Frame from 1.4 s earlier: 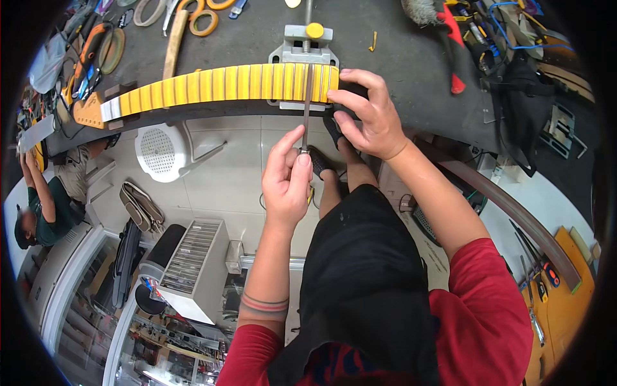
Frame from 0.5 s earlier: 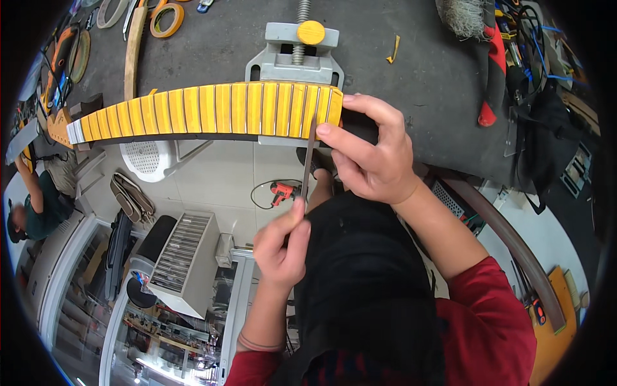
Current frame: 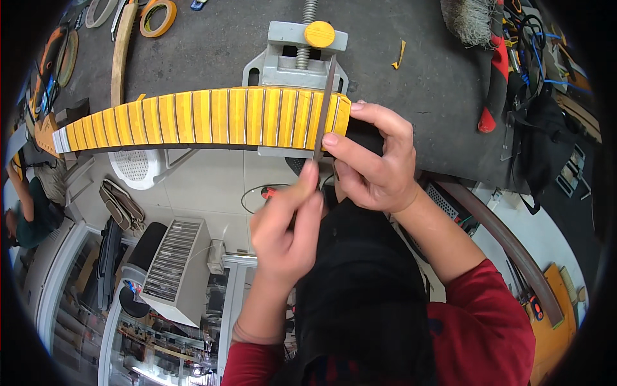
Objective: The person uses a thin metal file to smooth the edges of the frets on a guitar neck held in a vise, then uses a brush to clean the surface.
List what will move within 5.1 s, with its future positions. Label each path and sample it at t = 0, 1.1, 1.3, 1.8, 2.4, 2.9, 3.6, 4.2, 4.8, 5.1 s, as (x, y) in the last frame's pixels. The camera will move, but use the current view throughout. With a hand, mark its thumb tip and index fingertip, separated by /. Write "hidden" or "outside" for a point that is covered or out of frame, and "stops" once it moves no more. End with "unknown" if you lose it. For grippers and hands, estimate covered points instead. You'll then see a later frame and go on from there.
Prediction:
thin metal file: (323, 118) (323, 114) (313, 169) (320, 126) (318, 160) (311, 174) (310, 178) (305, 185) (313, 172) (312, 180)
left hand: (312, 205)/(311, 182) (313, 203)/(311, 175) (306, 224)/(307, 202) (314, 201)/(315, 177) (310, 218)/(308, 198) (305, 222)/(305, 206) (305, 223)/(305, 206) (302, 238)/(297, 226) (308, 222)/(306, 203) (307, 223)/(305, 206)
right hand: (346, 156)/(325, 142) (343, 160)/(323, 140) (342, 161)/(322, 141) (344, 161)/(322, 141) (346, 164)/(323, 148) (344, 162)/(322, 150) (344, 159)/(322, 148) (349, 163)/(329, 146) (344, 169)/(321, 153) (345, 168)/(320, 152)

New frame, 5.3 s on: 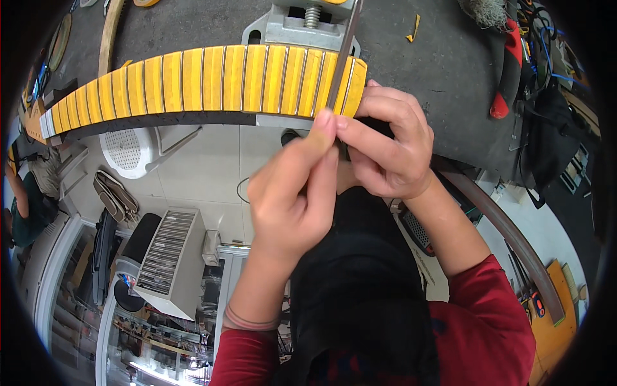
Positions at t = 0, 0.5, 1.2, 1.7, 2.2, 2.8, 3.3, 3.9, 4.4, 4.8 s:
thin metal file: (341, 63) (330, 126) (333, 113) (320, 153) (336, 80) (320, 165) (338, 82) (324, 150) (332, 109) (336, 86)
left hand: (321, 169)/(323, 141) (313, 194)/(315, 177) (313, 194)/(312, 171) (308, 213)/(309, 191) (324, 174)/(328, 141) (310, 220)/(312, 198) (322, 177)/(326, 145) (309, 209)/(313, 188) (317, 183)/(320, 158) (321, 172)/(323, 142)
right hand: (354, 147)/(331, 123) (354, 146)/(331, 124) (353, 141)/(331, 117) (350, 138)/(332, 112) (348, 146)/(330, 113) (353, 148)/(328, 117) (351, 138)/(330, 109) (358, 130)/(336, 104) (358, 126)/(334, 104) (358, 124)/(333, 103)

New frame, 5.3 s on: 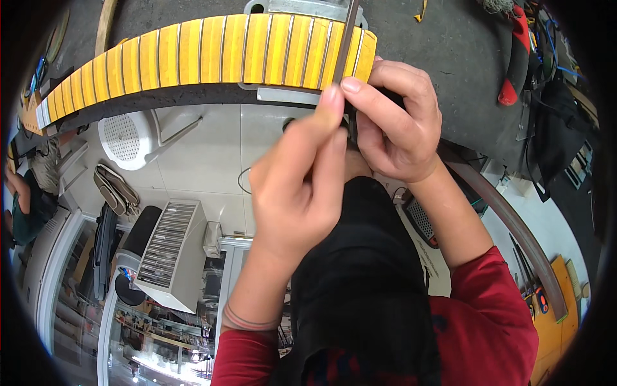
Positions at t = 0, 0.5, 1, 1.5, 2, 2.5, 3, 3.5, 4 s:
thin metal file: (345, 46) (327, 124) (331, 88) (340, 55) (319, 138) (337, 84) (323, 130) (339, 57) (337, 81)
left hand: (329, 149)/(328, 118) (316, 189)/(317, 164) (320, 170)/(321, 142) (324, 155)/(327, 125) (308, 199)/(309, 183) (316, 176)/(314, 151) (308, 198)/(306, 173) (328, 150)/(326, 120) (321, 164)/(322, 138)

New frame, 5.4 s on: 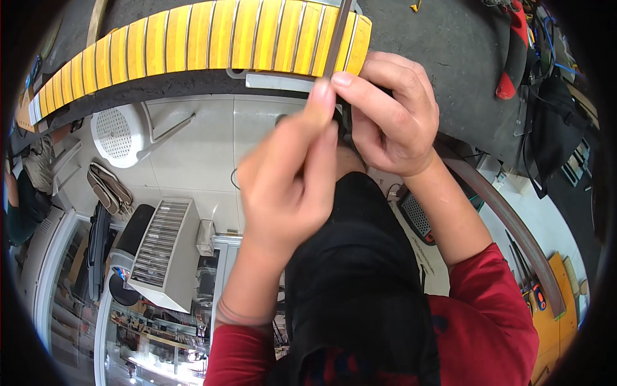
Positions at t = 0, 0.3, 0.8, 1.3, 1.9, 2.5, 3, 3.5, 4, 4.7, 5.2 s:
thin metal file: (336, 41) (328, 96) (309, 135) (322, 111) (338, 57) (309, 133) (334, 48) (320, 115) (332, 50) (327, 90) (340, 42)
left hand: (319, 145)/(321, 113) (318, 164)/(319, 134) (299, 204)/(298, 185) (305, 200)/(303, 177) (326, 154)/(329, 117) (303, 206)/(306, 182) (318, 152)/(327, 119) (308, 185)/(315, 158) (314, 148)/(324, 118) (318, 172)/(323, 139) (325, 145)/(331, 109)

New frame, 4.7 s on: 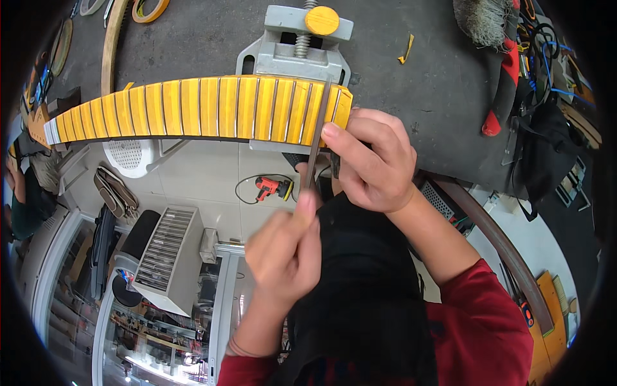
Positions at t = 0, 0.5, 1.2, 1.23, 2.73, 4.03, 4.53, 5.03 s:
thin metal file: (316, 140) (329, 94) (326, 107) (320, 132) (311, 157) (332, 79) (319, 133) (308, 165)
left hand: (308, 209)/(310, 187) (313, 187)/(317, 161) (308, 200)/(313, 176) (307, 209)/(311, 187) (300, 215)/(304, 193) (308, 183)/(315, 158) (299, 205)/(306, 187) (301, 215)/(304, 200)

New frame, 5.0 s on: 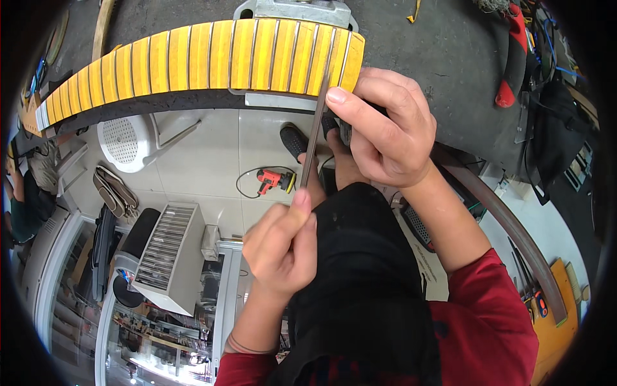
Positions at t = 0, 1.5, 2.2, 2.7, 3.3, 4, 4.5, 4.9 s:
thin metal file: (314, 133) (320, 122) (315, 125) (333, 62) (320, 129) (317, 135) (335, 66) (334, 57)
left hand: (308, 194)/(311, 172) (307, 186)/(311, 164) (297, 195)/(303, 177) (313, 162)/(317, 137) (302, 198)/(307, 178) (304, 200)/(307, 179) (315, 167)/(320, 132) (323, 160)/(325, 119)

